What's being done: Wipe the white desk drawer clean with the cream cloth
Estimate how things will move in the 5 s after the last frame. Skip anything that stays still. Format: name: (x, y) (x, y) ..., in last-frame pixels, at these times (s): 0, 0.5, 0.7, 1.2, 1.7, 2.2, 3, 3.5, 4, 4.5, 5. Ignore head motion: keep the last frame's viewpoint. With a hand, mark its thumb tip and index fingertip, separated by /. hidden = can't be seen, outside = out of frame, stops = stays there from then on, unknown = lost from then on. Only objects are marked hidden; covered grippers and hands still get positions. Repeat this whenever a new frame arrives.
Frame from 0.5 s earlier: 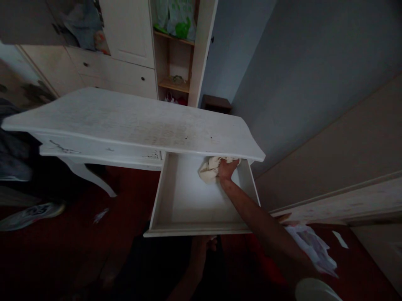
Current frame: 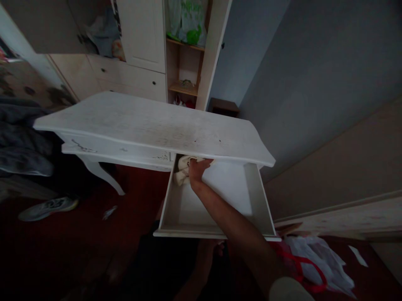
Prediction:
cream cloth: (183, 170) (180, 176) (179, 179) (177, 215) (168, 224) (196, 215) (202, 209) (200, 211) (202, 176) (189, 170) (224, 175)

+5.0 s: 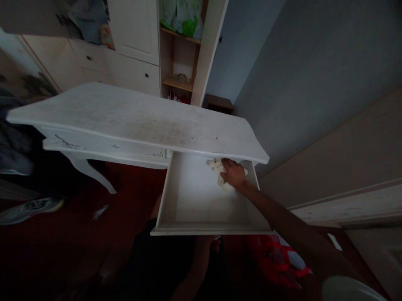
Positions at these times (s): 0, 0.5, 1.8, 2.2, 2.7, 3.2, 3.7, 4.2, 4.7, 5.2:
cream cloth: (220, 172) (229, 183) (218, 221) (184, 219) (191, 194) (196, 193) (221, 193) (229, 192) (227, 198) (227, 201)
right hand: (223, 172)/(222, 161) (233, 175)/(234, 173) (204, 221)/(200, 219) (178, 208)/(169, 204) (175, 213)/(170, 213) (174, 221)/(180, 221) (219, 221)/(219, 222) (240, 194)/(222, 179) (241, 204)/(223, 195) (234, 200)/(219, 198)

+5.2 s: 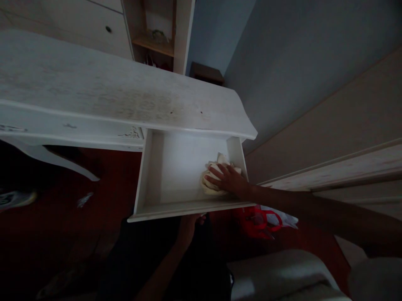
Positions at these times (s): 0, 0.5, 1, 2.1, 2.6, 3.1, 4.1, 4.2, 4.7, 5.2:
cream cloth: (214, 179) (210, 148) (208, 147) (154, 149) (142, 203) (218, 198) (214, 149) (213, 149) (209, 149) (217, 186)
white desk drawer: (190, 171) (193, 174) (194, 174) (198, 176) (199, 171) (193, 174) (190, 177) (190, 177) (191, 176) (194, 175)
right hand: (220, 178)/(206, 177) (219, 150)/(208, 144) (217, 158)/(216, 143) (160, 164)/(153, 136) (159, 209)/(134, 211) (229, 206)/(214, 206) (228, 152)/(217, 152) (228, 152)/(217, 152) (220, 154)/(209, 151) (226, 198)/(217, 184)

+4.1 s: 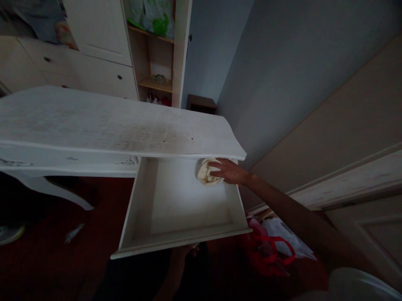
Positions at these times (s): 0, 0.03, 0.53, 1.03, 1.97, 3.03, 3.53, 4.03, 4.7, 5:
cream cloth: (208, 171) (208, 171) (203, 172) (212, 211) hidden (168, 233) (226, 226) (229, 148) (207, 135) (214, 138)
white desk drawer: (185, 202) (185, 202) (186, 201) (188, 200) (192, 199) (192, 194) (189, 198) stops
left hand: (193, 239)/(195, 244) (193, 239)/(195, 243) (194, 238)/(196, 242) (195, 240)/(198, 245) (195, 243)/(199, 244) (195, 238)/(199, 246) (195, 241)/(200, 242) (201, 236)/(200, 242) (190, 242)/(194, 243) (192, 243)/(195, 244)
right hand: (222, 174)/(210, 175) (221, 174)/(210, 175) (213, 177)/(202, 174) (221, 225)/(212, 209) unknown

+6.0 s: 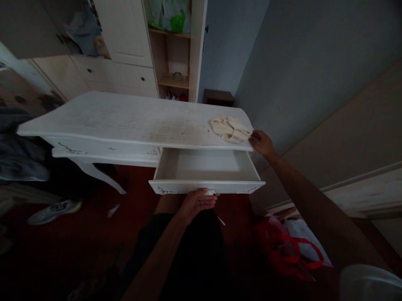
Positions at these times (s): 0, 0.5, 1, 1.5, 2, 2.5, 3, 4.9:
cream cloth: (230, 130) (230, 130) (230, 130) (227, 130) (204, 137) (164, 162) (183, 164) (186, 176)
white desk drawer: (207, 171) (203, 158) (204, 156) (200, 155) stops
left hand: (206, 189)/(210, 193) (203, 163)/(207, 165) (203, 154)/(206, 156) (162, 132)/(161, 141) (139, 119)/(143, 125) stops
right hand: (250, 139)/(250, 133) (250, 138)/(249, 132) (250, 138)/(249, 132) (234, 123)/(236, 118) (209, 149)/(208, 135) (174, 168)/(163, 161) (191, 172)/(184, 162) (194, 177)/(187, 168)

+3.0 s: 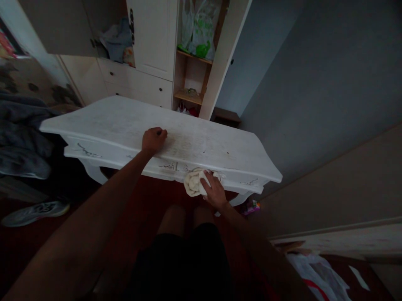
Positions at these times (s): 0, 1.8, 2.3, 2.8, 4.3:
cream cloth: (196, 181) (207, 197) (218, 148) (223, 149) (223, 149)
white desk drawer: (221, 178) (221, 178) (221, 178) (221, 178) (230, 189)
right hand: (205, 191)/(199, 180) (218, 202)/(213, 192) (227, 152)/(225, 139) (239, 159)/(237, 149) (229, 197)/(223, 203)

